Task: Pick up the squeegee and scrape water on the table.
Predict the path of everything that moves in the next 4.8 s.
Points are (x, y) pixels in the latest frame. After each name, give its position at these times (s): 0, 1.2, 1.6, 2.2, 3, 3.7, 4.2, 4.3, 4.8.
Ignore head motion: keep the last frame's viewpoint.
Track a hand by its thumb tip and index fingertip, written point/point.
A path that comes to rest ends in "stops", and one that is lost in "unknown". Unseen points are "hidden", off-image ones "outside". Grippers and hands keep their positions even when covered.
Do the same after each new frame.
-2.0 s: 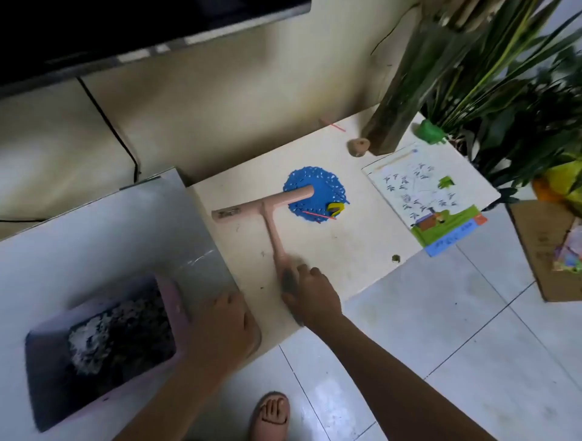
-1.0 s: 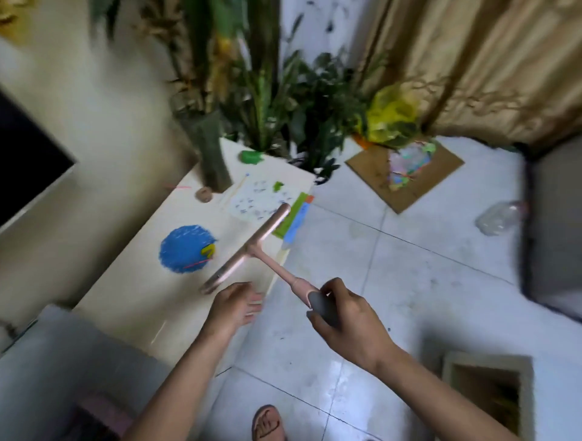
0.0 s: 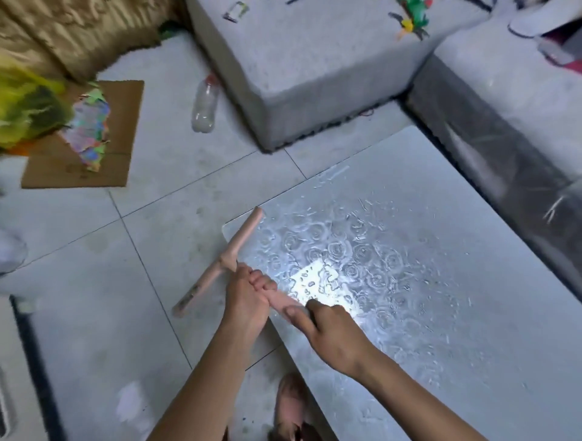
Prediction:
pink squeegee with gray grip: (248, 277) (306, 241) (284, 224) (265, 213) (317, 232) (331, 176) (357, 181) (350, 163) (374, 210)
left hand: (246, 263)/(248, 273) (218, 237)/(222, 229) (221, 232)/(230, 218) (220, 226)/(233, 216) (232, 221)/(238, 214) (270, 201)/(278, 197) (271, 199)/(277, 200) (272, 198)/(278, 199) (270, 205)/(277, 194)
right hand: (289, 306)/(308, 324) (319, 253)/(310, 246) (300, 236)/(290, 231) (282, 225)/(270, 215) (331, 239)/(325, 240) (344, 176)/(326, 173) (368, 176)/(359, 182) (356, 160)/(351, 166) (391, 212)/(373, 205)

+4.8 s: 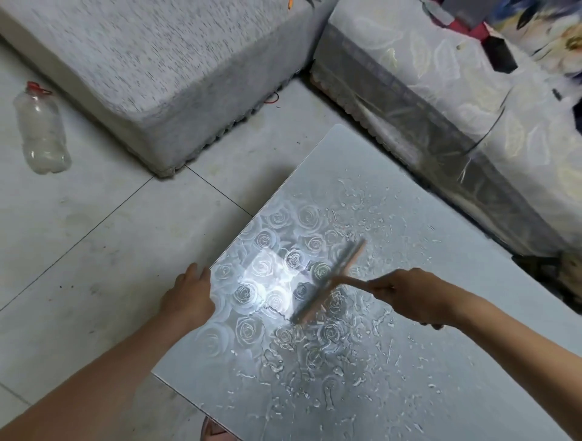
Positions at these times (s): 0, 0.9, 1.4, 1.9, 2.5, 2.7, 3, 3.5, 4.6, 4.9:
pink squeegee with gray grip: (353, 282) (281, 335) (372, 376) (345, 386) (231, 373) (271, 378) (194, 365) (259, 364) (301, 417) (248, 417)
left hand: (201, 294)/(206, 268) (205, 350)/(205, 313) (218, 380)/(220, 341) (212, 406)/(213, 363) (169, 416)/(171, 374) (146, 403)/(144, 361) (132, 392)/(129, 351) (123, 392)/(144, 355) (163, 399)/(169, 366) (200, 391)/(199, 366)
right hand: (377, 283)/(348, 273) (309, 358)/(303, 336) (403, 396)/(386, 384) (391, 410)/(376, 397) (271, 388)/(255, 371) (308, 393)/(299, 377) (228, 370)/(222, 358) (274, 364)/(273, 355) (331, 431)/(330, 418) outside/(281, 422)

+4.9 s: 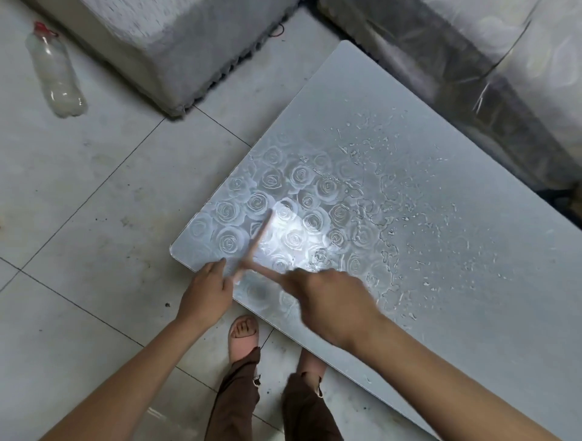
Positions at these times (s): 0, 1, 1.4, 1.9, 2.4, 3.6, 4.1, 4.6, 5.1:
pink squeegee with gray grip: (263, 271) (302, 292) (364, 307) (360, 288) (228, 222) (197, 211) (244, 213) (322, 219) (358, 204)
left hand: (223, 274)/(221, 259) (267, 290)/(264, 277) (338, 305)/(333, 293) (324, 289)/(317, 276) (178, 245)/(172, 232) (170, 249)/(182, 230) (171, 250)/(177, 223) (190, 228)/(193, 210) (231, 201)/(241, 173)
right hand: (298, 288)/(289, 277) (350, 308)/(337, 303) (423, 322)/(408, 317) (422, 304)/(406, 302) (256, 234)/(246, 231) (234, 216)/(216, 209) (282, 218)/(258, 197) (343, 224)/(323, 204) (386, 206)/(371, 199)

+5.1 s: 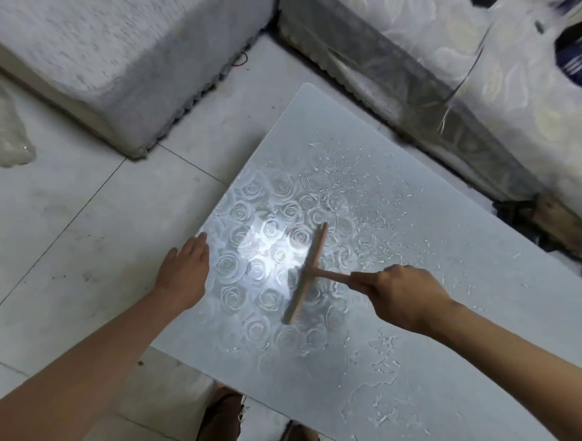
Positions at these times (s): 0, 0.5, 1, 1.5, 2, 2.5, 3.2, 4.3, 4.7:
pink squeegee with gray grip: (329, 275) (325, 223) (281, 174) (268, 163) (306, 134) (331, 98) (370, 110) (351, 97) (353, 132)
left hand: (197, 269)/(206, 236) (210, 243)/(218, 211) (221, 205)/(217, 181) (227, 195)/(232, 192) (246, 176)/(254, 146) (263, 166)/(272, 148) (264, 169)/(268, 160) (266, 165)/(274, 159) (264, 168)/(273, 158)
right hand: (357, 279)/(342, 267) (358, 233)/(346, 226) (313, 177)/(297, 170) (302, 164)/(288, 160) (338, 134)/(325, 127) (355, 94)/(344, 95) (391, 109)/(381, 119) (340, 90)/(372, 100) (372, 149)/(364, 154)

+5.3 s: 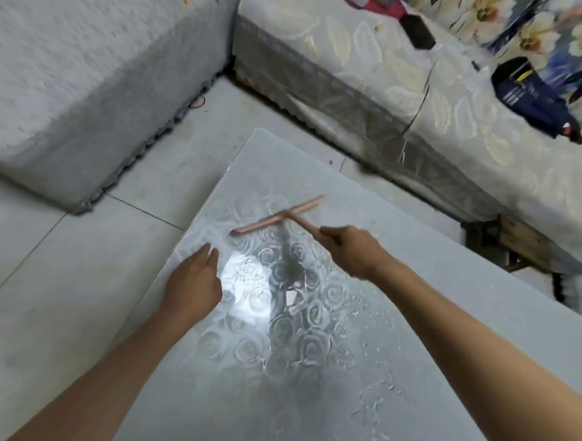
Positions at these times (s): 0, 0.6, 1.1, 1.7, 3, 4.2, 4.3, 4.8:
pink squeegee with gray grip: (300, 223) (216, 304) (163, 355) (88, 395) (100, 436) (224, 395) (284, 386) outside
left hand: (209, 274)/(210, 245) (131, 371)/(118, 331) (109, 392)/(99, 348) (63, 419)/(87, 395) (72, 440)/(57, 407) (196, 393)/(192, 379) (247, 385)/(245, 370) outside/(167, 428)
right hand: (322, 244)/(315, 239) (257, 323)/(253, 312) (202, 367)/(195, 353) (142, 399)/(126, 381) outside/(142, 439) (286, 427)/(269, 400) (339, 425)/(321, 397) outside

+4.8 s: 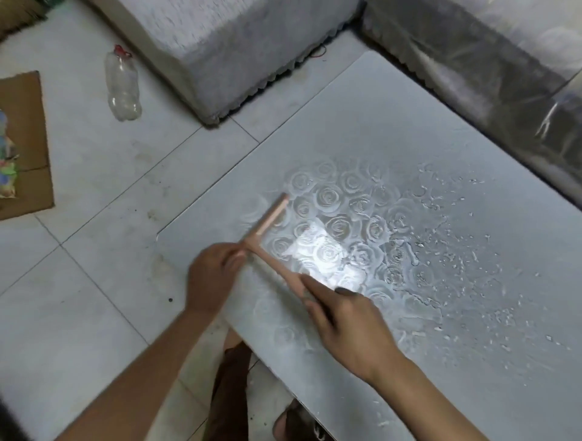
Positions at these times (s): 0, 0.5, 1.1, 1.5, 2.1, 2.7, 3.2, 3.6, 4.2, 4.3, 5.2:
pink squeegee with gray grip: (268, 258) (250, 278) (181, 243) (235, 223) (278, 181) (305, 241) (245, 254) (265, 246) (421, 252) (422, 216) (477, 209)
left hand: (234, 252)/(233, 246) (232, 278)/(230, 276) (139, 261)/(142, 241) (158, 232)/(162, 239) (155, 222)/(147, 239) (156, 242)/(161, 233) (156, 254)/(161, 229) (193, 256)/(198, 221) (280, 257)/(282, 227) (296, 256)/(299, 225) (317, 236)/(320, 223)
right hand: (296, 292)/(286, 261) (284, 316)/(270, 285) (212, 276)/(198, 244) (269, 242)/(235, 212) (304, 182)/(278, 168) (332, 256)/(314, 230) (289, 284)/(260, 249) (297, 269)/(270, 228) (452, 268)/(435, 254) (445, 242)/(430, 229) (496, 235)/(479, 229)

